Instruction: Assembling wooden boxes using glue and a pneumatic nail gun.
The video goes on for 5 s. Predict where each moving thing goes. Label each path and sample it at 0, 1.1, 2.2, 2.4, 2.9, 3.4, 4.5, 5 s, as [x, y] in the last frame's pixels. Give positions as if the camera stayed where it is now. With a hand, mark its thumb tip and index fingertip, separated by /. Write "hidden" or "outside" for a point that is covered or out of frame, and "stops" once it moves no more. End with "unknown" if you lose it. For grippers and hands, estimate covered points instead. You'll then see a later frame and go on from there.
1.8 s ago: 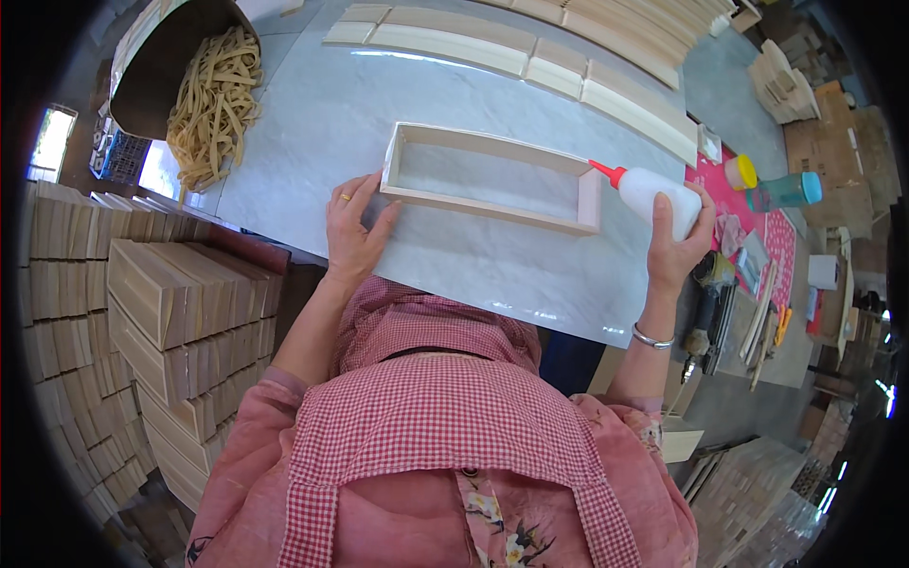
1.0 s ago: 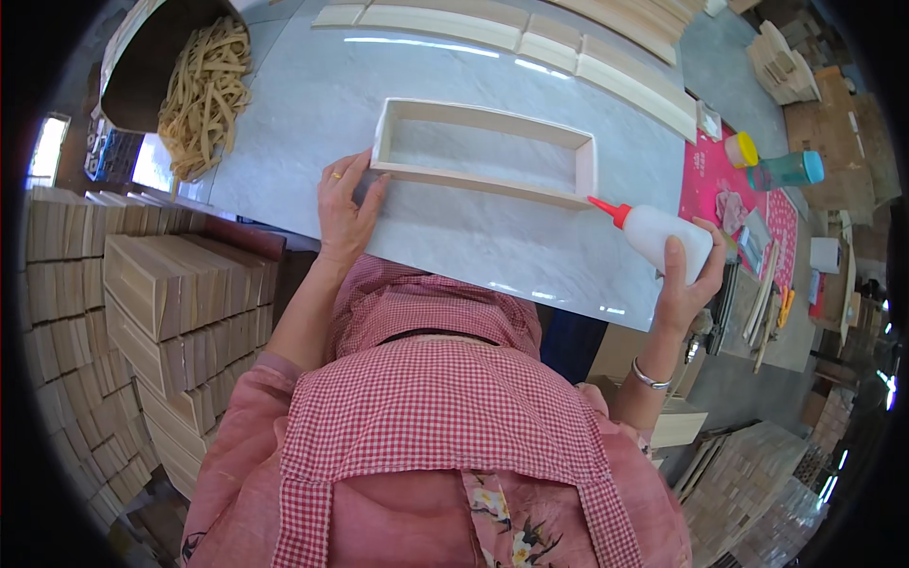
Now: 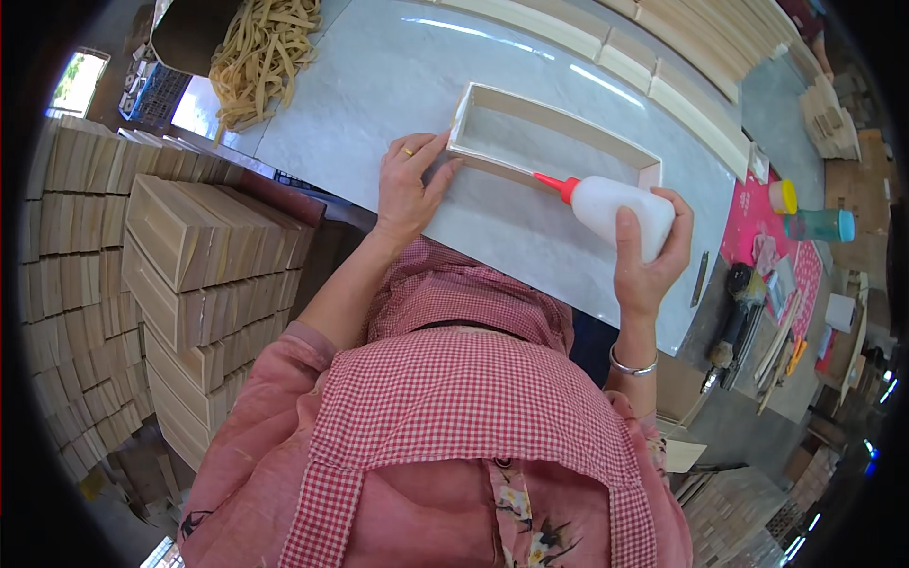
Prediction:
white glue bottle with red nozzle: [615, 212] [710, 238] [761, 216] stops
flat wooden base panel: hidden hidden [722, 441] [722, 441] [691, 450] [607, 166] [548, 141] [554, 146]
left hand: [455, 165]/[452, 134] [443, 165]/[441, 137] [401, 151]/[394, 131] [401, 147]/[392, 127] [412, 149]/[401, 127] [445, 171]/[438, 146] [450, 154]/[445, 144] [446, 155]/[441, 145]
right hand: [620, 213]/[654, 191] [718, 241]/[739, 234] [767, 253]/[770, 262] [734, 405]/[734, 424] [682, 441]/[670, 461] [661, 250]/[693, 167] [599, 193]/[591, 118] [615, 178]/[625, 129]

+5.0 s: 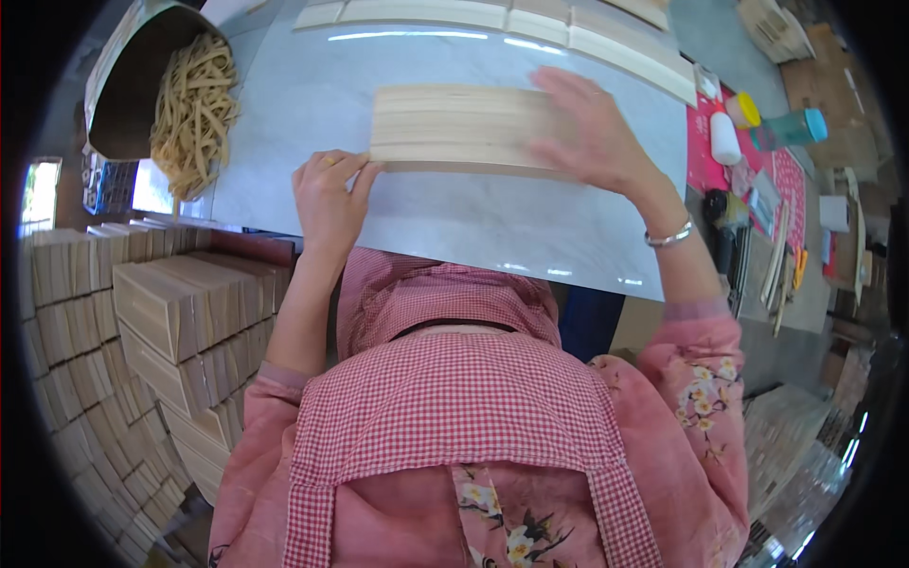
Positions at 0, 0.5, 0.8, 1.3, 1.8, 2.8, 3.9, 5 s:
rectangular wooden box frame: [476, 165] [476, 165] [476, 165] [476, 165] [489, 154] [495, 150] [517, 159] [517, 159]
flat wooden base panel: [476, 126] [490, 126] [489, 127] [487, 128] [487, 124] [489, 123] [507, 131] [504, 135]
pneumatic nail gun: [724, 227] [724, 227] [724, 227] [724, 227] [726, 224] [684, 195] [663, 192] [641, 186]
left hand: [376, 167]/[369, 159] [369, 167]/[362, 159] [367, 168]/[362, 161] [358, 174]/[343, 143] [543, 163]/[536, 126] [556, 161]/[551, 120] [450, 169]/[447, 131] [452, 176]/[443, 131]
right hand: [549, 139]/[543, 86] [606, 185]/[607, 181] [604, 183]/[604, 182] [675, 212]/[691, 193] [714, 250]/[734, 239] [667, 218]/[681, 211] [650, 218]/[666, 214] [621, 217]/[639, 208]

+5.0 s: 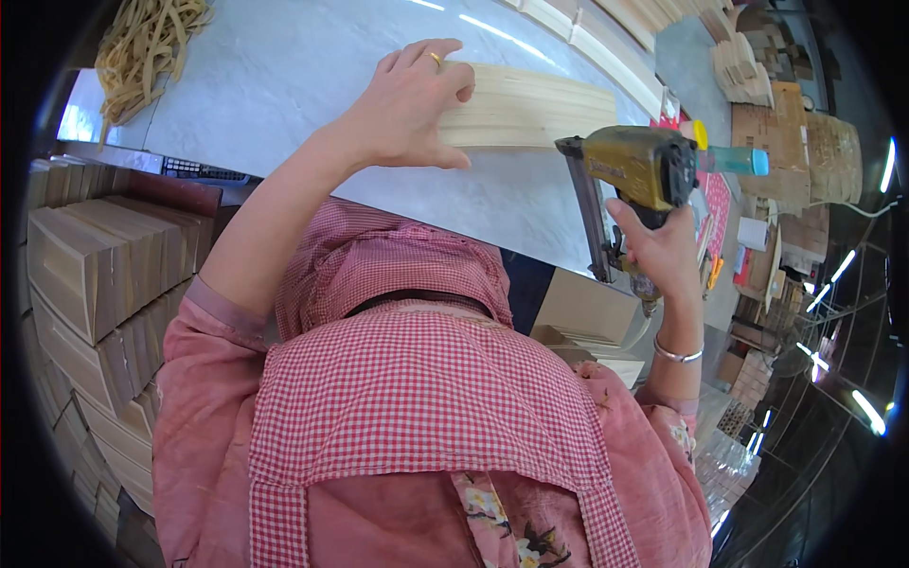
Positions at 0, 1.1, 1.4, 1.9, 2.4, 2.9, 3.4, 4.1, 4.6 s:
rectangular wooden box frame: [504, 131] [512, 115] [452, 107] [446, 76] [442, 79] [440, 80] [446, 86] [452, 93] [444, 95]
flat wooden base panel: [507, 105] [517, 99] [455, 93] [469, 64] [467, 63] [464, 65] [467, 72] [476, 78] [468, 79]
pneumatic nail gun: [635, 182] [555, 156] [571, 185] [590, 231] [553, 239] [546, 243] [554, 242] [598, 187] [593, 175]
left hand: [442, 132]/[451, 85] [432, 148]/[430, 100] [402, 195]/[372, 117] [407, 9]/outside [424, 0]/outside outside [431, 8]/[402, 4] outside [370, 3]/outside
right hand: [613, 204]/[622, 199] [545, 195]/[562, 182] [553, 215]/[571, 195] [565, 251]/[583, 238] [524, 263]/[542, 245] [508, 269]/[544, 236] [518, 261]/[544, 237] [581, 217]/[597, 196] [586, 213]/[605, 190]

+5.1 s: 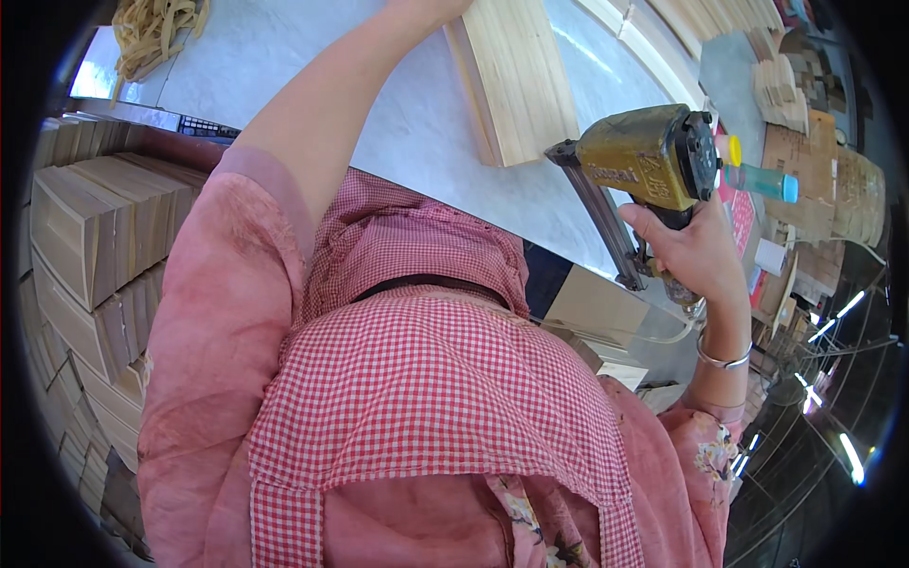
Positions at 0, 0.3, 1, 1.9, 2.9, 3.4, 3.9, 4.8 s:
rectangular wooden box frame: [491, 81] [512, 85] [515, 103] [510, 106] [550, 131] [558, 120] [561, 109] [541, 106]
flat wooden base panel: [516, 70] [534, 78] [517, 94] [512, 98] [553, 109] [563, 106] [575, 103] [551, 89]
pneumatic nail gun: [639, 170] [660, 225] [687, 235] [677, 194] [666, 187] [672, 194] [612, 172] [584, 114]
left hand: [460, 8]/[463, 6] [507, 27]/[538, 31] [555, 136]/[570, 73] [556, 129]/[562, 73] [518, 131]/[533, 63] [494, 139]/[505, 42] [488, 144]/[492, 43] [484, 146]/[481, 50]
right hand: [630, 216]/[655, 204] [637, 252]/[650, 246] [662, 252]/[667, 256] [659, 214]/[664, 222] [646, 211]/[655, 213] [642, 215]/[652, 219] [587, 209]/[605, 198] [562, 157]/[587, 147]

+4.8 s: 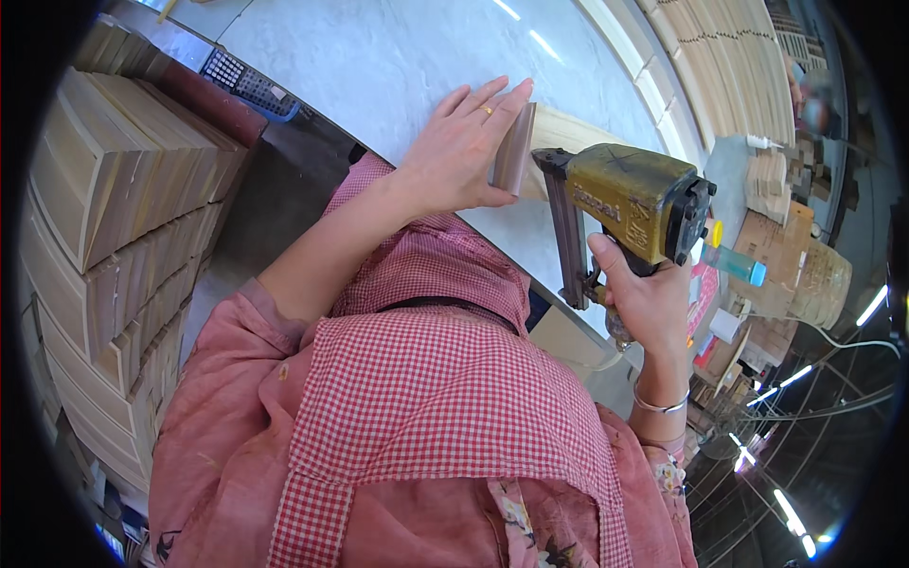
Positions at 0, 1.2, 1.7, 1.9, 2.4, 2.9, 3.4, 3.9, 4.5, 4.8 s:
rectangular wooden box frame: [571, 165] [412, 45] [405, 33] outside [55, 329] hidden hidden hidden hidden hidden
flat wooden base panel: [585, 151] [414, 50] [406, 37] outside [54, 327] hidden hidden hidden hidden hidden
pneumatic nail gun: [626, 210] [684, 307] [655, 286] hidden hidden hidden [661, 303] stops
segmented foldable wooden strip: [632, 68] [632, 68] [632, 68] [632, 68] [632, 68] [632, 68] [634, 69] [629, 80] [621, 88] [543, 121]
left hand: [503, 187]/[529, 94] [331, 148]/[376, 179] [360, 79]/[346, 70] [332, 83]/[322, 75] [75, 378]/[54, 368] [65, 364]/[51, 365] [360, 37]/outside outside [415, 19]/[426, 12] [446, 39]/[447, 28]
right hand: [593, 240]/[612, 226] [664, 319]/[682, 315] [645, 305]/[660, 302] [666, 291]/[679, 293] [677, 243]/[691, 243] [644, 192]/[661, 176] [656, 174]/[664, 149] [666, 190]/[674, 183] [627, 172]/[629, 165] [559, 169]/[573, 165]

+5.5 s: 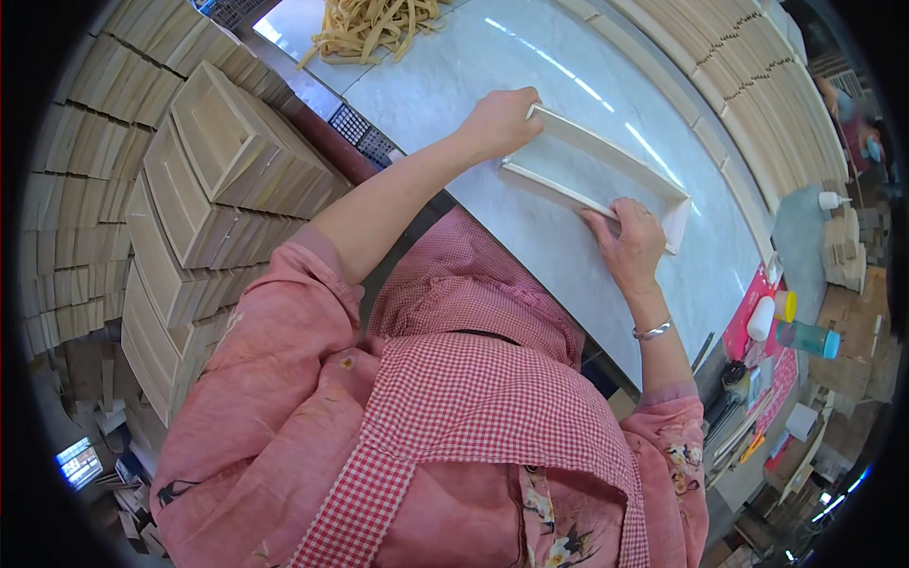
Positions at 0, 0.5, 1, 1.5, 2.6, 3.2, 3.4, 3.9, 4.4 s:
left hand: [532, 119]/[530, 108] [506, 185]/[527, 112] [505, 191]/[529, 109] [508, 184]/[533, 108] [509, 187]/[533, 110] [496, 179]/[544, 112] [497, 180]/[544, 115] [494, 179]/[529, 113] [503, 185]/[538, 114]
right hand: [587, 211]/[612, 216] [589, 212]/[614, 216] [590, 218]/[614, 222] [587, 221]/[605, 207] [520, 205]/[523, 170] [506, 169]/[533, 169] [505, 175]/[527, 161] [516, 201]/[526, 170] [583, 242]/[590, 208]

